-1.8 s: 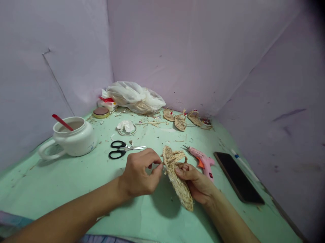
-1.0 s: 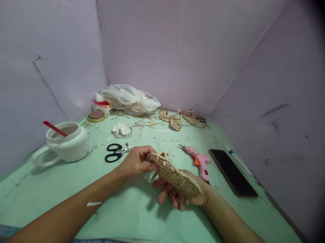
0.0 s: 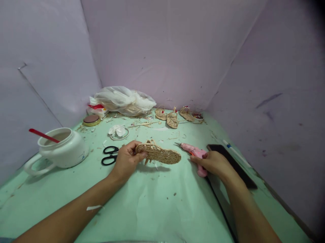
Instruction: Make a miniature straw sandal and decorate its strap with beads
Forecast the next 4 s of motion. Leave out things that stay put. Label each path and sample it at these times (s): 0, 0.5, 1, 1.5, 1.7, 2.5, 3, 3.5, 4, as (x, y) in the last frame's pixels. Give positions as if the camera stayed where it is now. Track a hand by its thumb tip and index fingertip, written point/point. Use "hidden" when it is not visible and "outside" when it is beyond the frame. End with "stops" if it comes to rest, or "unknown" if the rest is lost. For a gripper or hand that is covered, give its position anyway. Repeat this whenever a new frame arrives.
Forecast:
miniature woven straw sandal: (158, 154) (158, 153) (155, 152) (153, 150) (153, 150) (153, 149) (154, 150) stops
pink hot glue gun: (196, 153) (198, 138) (196, 143) (192, 148) (190, 149) (189, 150) (195, 148) (190, 150) (188, 152)
right hand: (191, 157)/(204, 169) (192, 147)/(192, 148) (192, 157)/(188, 153) (192, 160)/(187, 157) (190, 161)/(189, 163) (189, 161)/(197, 170) (191, 159)/(188, 158) (191, 160)/(198, 173) (190, 161)/(187, 163)

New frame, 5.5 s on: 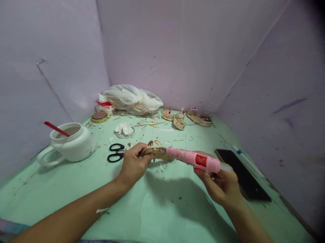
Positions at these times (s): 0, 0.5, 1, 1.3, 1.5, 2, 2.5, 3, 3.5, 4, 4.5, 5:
miniature woven straw sandal: (158, 153) (157, 152) (156, 153) (158, 153) (158, 153) (155, 150) (155, 150) (154, 151) (155, 151) (156, 151) (164, 159) (172, 169)
pink hot glue gun: (195, 159) (194, 160) (193, 160) (199, 159) (199, 160) (204, 164) (202, 164) (201, 165) (201, 165) (207, 164) (199, 148) (198, 147)
left hand: (152, 155)/(152, 152) (152, 155)/(153, 153) (152, 155)/(153, 153) (152, 155)/(153, 154) (152, 155)/(153, 153) (152, 154)/(154, 156) (152, 153)/(153, 159) (154, 154)/(154, 161) (157, 153)/(156, 159) (153, 154)/(155, 158) (152, 163)/(159, 166) (153, 169)/(162, 175)
right hand: (196, 169)/(191, 159) (196, 171)/(189, 165) (194, 171)/(189, 171) (197, 169)/(198, 176) (198, 170)/(194, 169) (200, 172)/(192, 162) unknown

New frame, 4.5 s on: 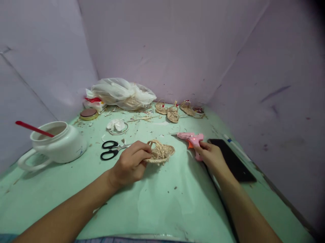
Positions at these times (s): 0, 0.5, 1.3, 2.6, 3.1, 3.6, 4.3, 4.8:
miniature woven straw sandal: (159, 153) (167, 162) (168, 155) (163, 156) (164, 159) (162, 161) (172, 154) (165, 149)
left hand: (146, 157)/(154, 161) (148, 164)/(157, 169) (147, 158)/(156, 147) (152, 160)/(154, 157) (149, 161)/(150, 162) (147, 161)/(151, 163) (154, 144)/(152, 142) (159, 156)/(153, 161)
right hand: (194, 143)/(196, 147) (180, 152)/(180, 146) (179, 155)/(182, 152) (173, 160)/(176, 162) unknown

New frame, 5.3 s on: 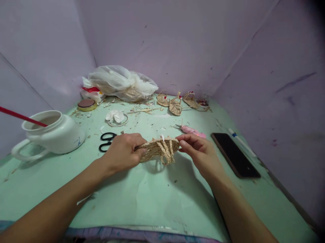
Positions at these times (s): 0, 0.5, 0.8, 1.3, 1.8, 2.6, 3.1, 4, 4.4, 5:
miniature woven straw sandal: (158, 149) (163, 155) (164, 156) (164, 157) (160, 148) (153, 154) (150, 149) (152, 160) (152, 164) (155, 159)
left hand: (144, 150)/(144, 154) (156, 150)/(155, 148) (159, 151)/(156, 153) (157, 153)/(156, 155) (153, 151)/(155, 146) (149, 150)/(151, 148) (149, 148)/(151, 148) (156, 154)/(161, 145) (156, 154)/(161, 148) (154, 152)/(157, 152)
right hand: (178, 141)/(175, 140) (168, 151)/(165, 148) (166, 153)/(164, 151) (167, 155)/(165, 154) (170, 149)/(172, 143) (169, 147)/(170, 145) (170, 144)/(173, 138) (164, 154)/(163, 145) (162, 159)/(164, 150) (167, 150)/(171, 143)

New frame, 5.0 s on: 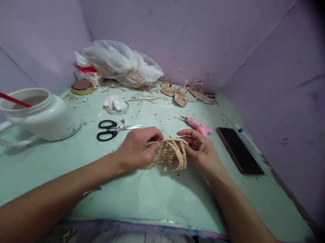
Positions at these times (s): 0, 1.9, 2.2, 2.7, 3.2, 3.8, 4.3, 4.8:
miniature woven straw sandal: (166, 153) (158, 157) (144, 153) (151, 156) stops
crumpled white tissue: (115, 103) (115, 103) (108, 104) (181, 100) (199, 104) (179, 100) (154, 88) (92, 83)
left hand: (159, 144)/(162, 144) (156, 146)/(156, 147) (150, 148)/(155, 148) (160, 106)/(164, 95) (190, 94)/(206, 93) (179, 87)/(192, 91) (146, 66)/(152, 74) (135, 98)/(136, 97)
right hand: (174, 142)/(178, 135) (160, 112)/(162, 101) (109, 102)/(108, 98) (180, 87)/(183, 106) (184, 84)/(181, 110) (161, 114)/(169, 110) unknown

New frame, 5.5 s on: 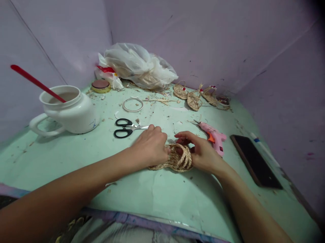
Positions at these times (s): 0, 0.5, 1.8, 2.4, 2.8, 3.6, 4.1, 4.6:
miniature woven straw sandal: (172, 157) (176, 158) (197, 155) (197, 141) (206, 152) (208, 153) (205, 148) (205, 148)
left hand: (169, 148)/(165, 146) (173, 154)/(171, 156) (179, 175)/(178, 135) (182, 159)/(163, 122) (180, 146)/(175, 133) (186, 146)/(174, 132) (185, 142)/(173, 129) (184, 142)/(174, 129)
right hand: (177, 152)/(175, 139) (187, 150)/(183, 142) (188, 166)/(185, 149) (189, 153)/(193, 134) (194, 149)/(195, 142) (212, 148)/(209, 155) (203, 145)/(195, 146) (222, 141)/(218, 149)

